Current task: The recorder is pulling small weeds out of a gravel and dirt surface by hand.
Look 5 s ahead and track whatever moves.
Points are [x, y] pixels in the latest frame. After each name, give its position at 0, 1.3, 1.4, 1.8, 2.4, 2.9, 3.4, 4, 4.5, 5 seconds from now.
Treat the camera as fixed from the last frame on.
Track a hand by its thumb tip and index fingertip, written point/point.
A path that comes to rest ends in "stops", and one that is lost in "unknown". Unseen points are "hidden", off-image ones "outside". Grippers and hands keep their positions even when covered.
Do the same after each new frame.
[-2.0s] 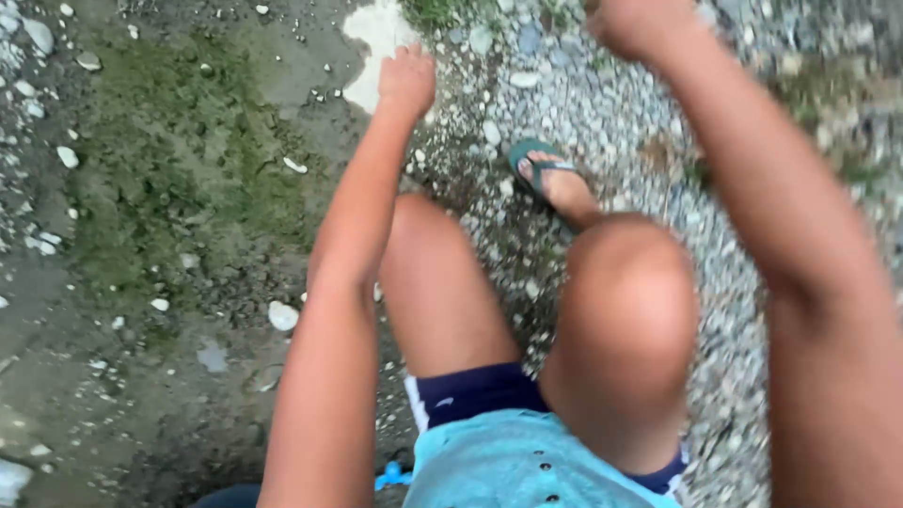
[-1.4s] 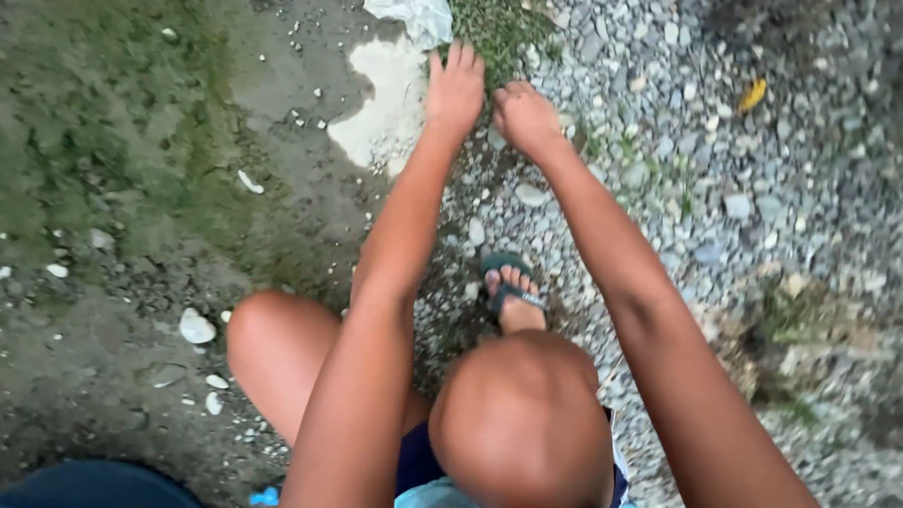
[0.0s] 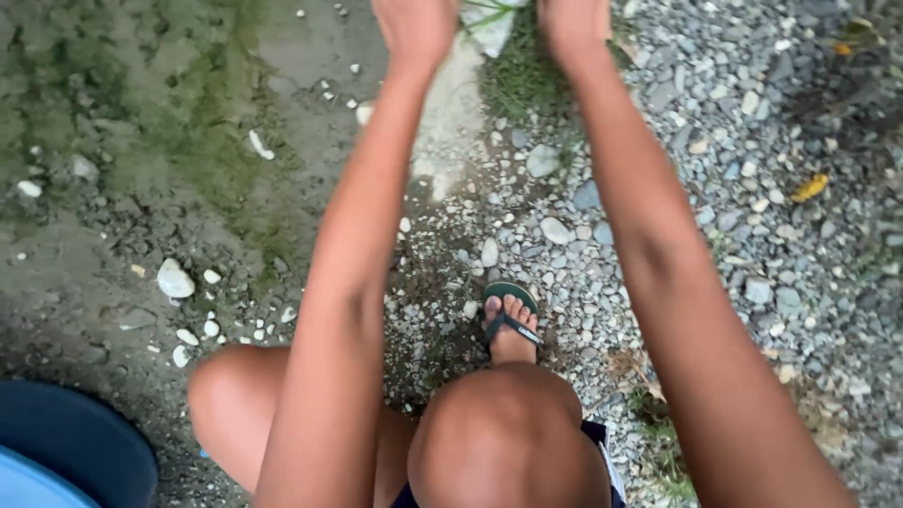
clump of weeds with muddy roots: [543, 82] [543, 82] [543, 82] [543, 82] [543, 82] [543, 82] [543, 82] [549, 56] [554, 37] [558, 66]

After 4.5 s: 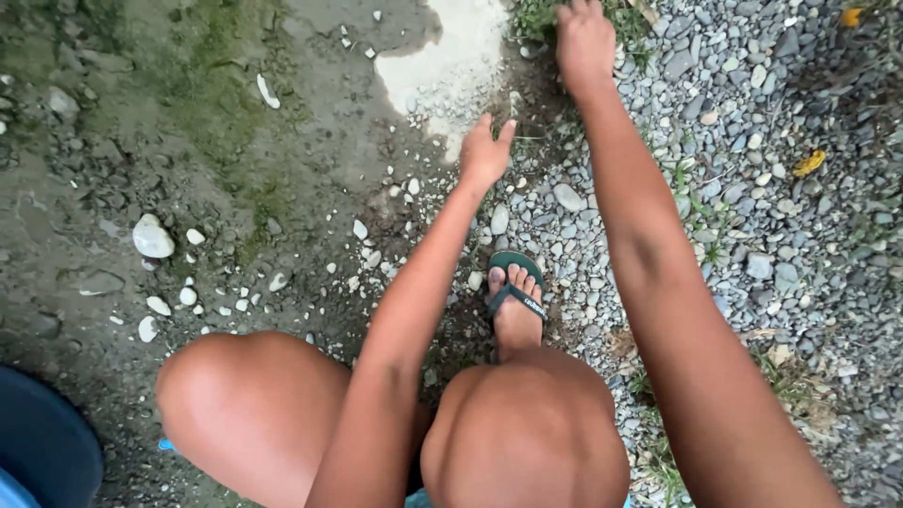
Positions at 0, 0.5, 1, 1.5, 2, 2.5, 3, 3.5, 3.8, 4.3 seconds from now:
clump of weeds with muddy roots: [586, 28] [584, 59] [589, 119] [542, 136] [554, 134] [538, 140] [551, 127] [560, 134] [534, 131] [532, 131]
left hand: [511, 122]/[487, 114] [506, 119]/[482, 114] [562, 108]/[539, 105] [533, 126]/[513, 104] [544, 124]/[527, 105] [530, 131]/[508, 106] [544, 129]/[533, 116] [554, 120]/[545, 117] [530, 127]/[513, 110] [528, 136]/[509, 116]
right hand: [566, 26]/[561, 15] [599, 31]/[595, 47] [601, 130]/[601, 111] [624, 55]/[653, 41] [644, 97]/[651, 105] [630, 55]/[632, 58] [622, 57]/[632, 55] [554, 155]/[565, 130] [608, 52]/[595, 24] [597, 59]/[598, 51]

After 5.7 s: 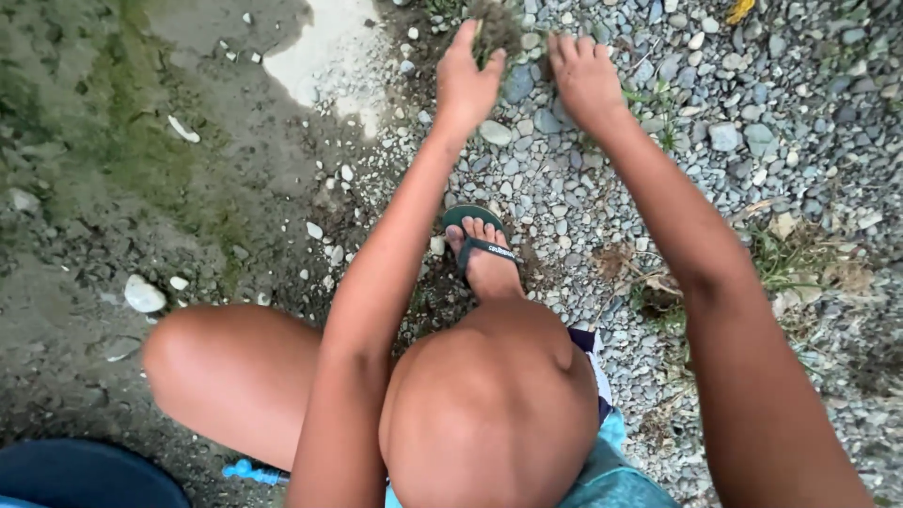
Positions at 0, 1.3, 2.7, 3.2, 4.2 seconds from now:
clump of weeds with muddy roots: [494, 34] [497, 67] [496, 70] [521, 84] [531, 63]
small weed with dark soil: [549, 70] [549, 70] [546, 53] [540, 96] hidden
left hand: [500, 50]/[485, 19] [505, 81]/[487, 55] [504, 78]/[481, 51] [531, 91]/[519, 81] [542, 80]/[533, 60]
right hand: [568, 74]/[558, 38] [571, 52]/[587, 27] [550, 72]/[557, 88] [554, 107]/[565, 111] [622, 61]/[625, 53]

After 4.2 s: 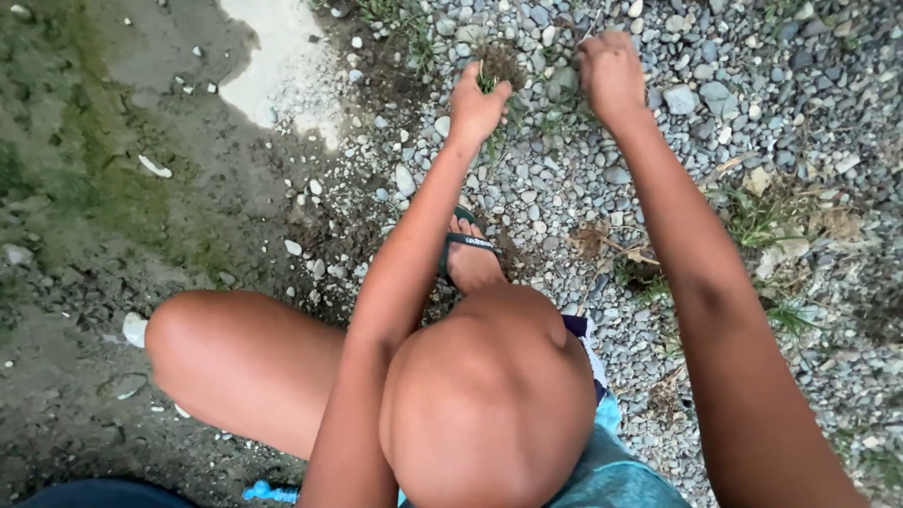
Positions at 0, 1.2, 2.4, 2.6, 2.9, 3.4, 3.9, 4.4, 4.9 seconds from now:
clump of weeds with muddy roots: [497, 71] [500, 65] [504, 77] [512, 81] [514, 79] [508, 71] [538, 96] [528, 96] [531, 89]
small grass tuft: [628, 103] [628, 103] [628, 103] [629, 99] [633, 118] [679, 157] [620, 110] hidden hidden
leafy green weed sprig: [591, 75] [591, 75] [591, 75] [591, 75] [591, 75] [591, 75] [591, 75] [596, 99] [598, 96]
left hand: [509, 86]/[498, 68] [511, 83]/[501, 65] [516, 97]/[495, 71] [522, 99]/[505, 74] [526, 97]/[509, 72] [521, 94]/[510, 73] [550, 113]/[543, 88] [535, 116]/[521, 88] [540, 109]/[533, 87]
right hand: [585, 57]/[587, 49] [567, 66]/[575, 68] [620, 135]/[642, 126] [608, 107]/[632, 87] [628, 104]/[632, 111] [677, 136]/[671, 154] [609, 116]/[615, 98] [591, 104]/[598, 83] [589, 95]/[590, 85]

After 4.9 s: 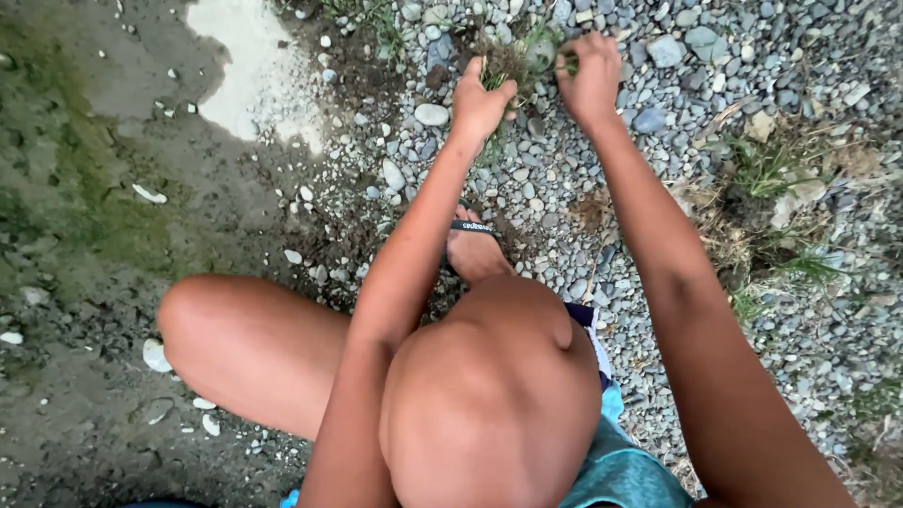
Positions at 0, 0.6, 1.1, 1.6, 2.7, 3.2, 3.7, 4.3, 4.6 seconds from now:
clump of weeds with muddy roots: [504, 66] [485, 67] [486, 67] [475, 61] [511, 76] [571, 86] [755, 198] stops
leafy green weed sprig: [567, 61] [577, 79] [531, 89] [576, 78] [607, 123] [683, 111] [762, 205] hidden hidden
left hand: [513, 84]/[504, 63] [492, 87]/[481, 62] [494, 85]/[482, 63] [488, 83]/[466, 58] [525, 98]/[507, 66] [587, 109]/[582, 78] [690, 192]/[731, 143] [650, 134]/[664, 102] [636, 107]/[646, 79]
right hand: [564, 63]/[562, 53] [587, 84]/[590, 81] [520, 106]/[534, 80] [563, 83]/[568, 80] [615, 140]/[617, 131] [666, 102]/[657, 96] [732, 196]/[774, 197] [721, 37]/[736, 45] [716, 43]/[719, 44]

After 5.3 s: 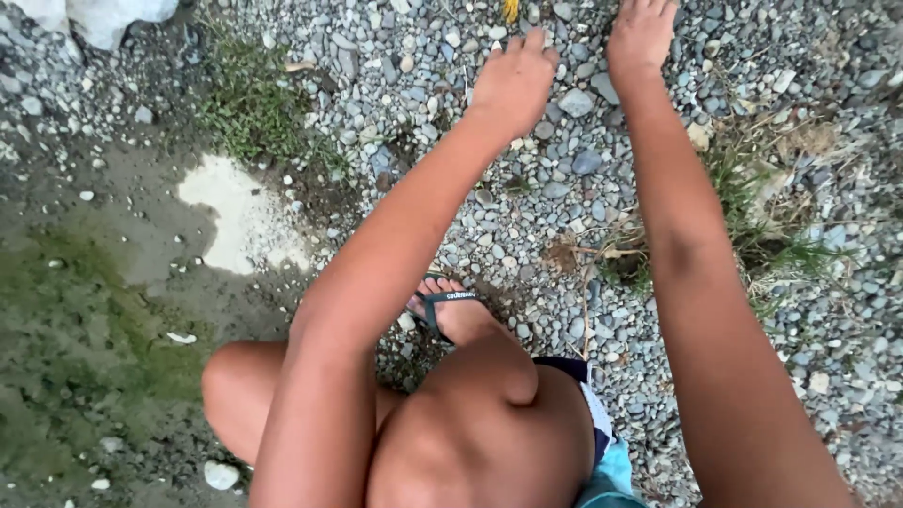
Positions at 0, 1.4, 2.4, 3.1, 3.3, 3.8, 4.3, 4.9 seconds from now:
left hand: [528, 90]/[540, 66] [394, 162]/[388, 148] [307, 202]/[300, 193] [313, 205]/[307, 197] [310, 207]/[304, 198] [303, 208]/[298, 199] [304, 206]/[298, 196] [290, 184]/[299, 177]

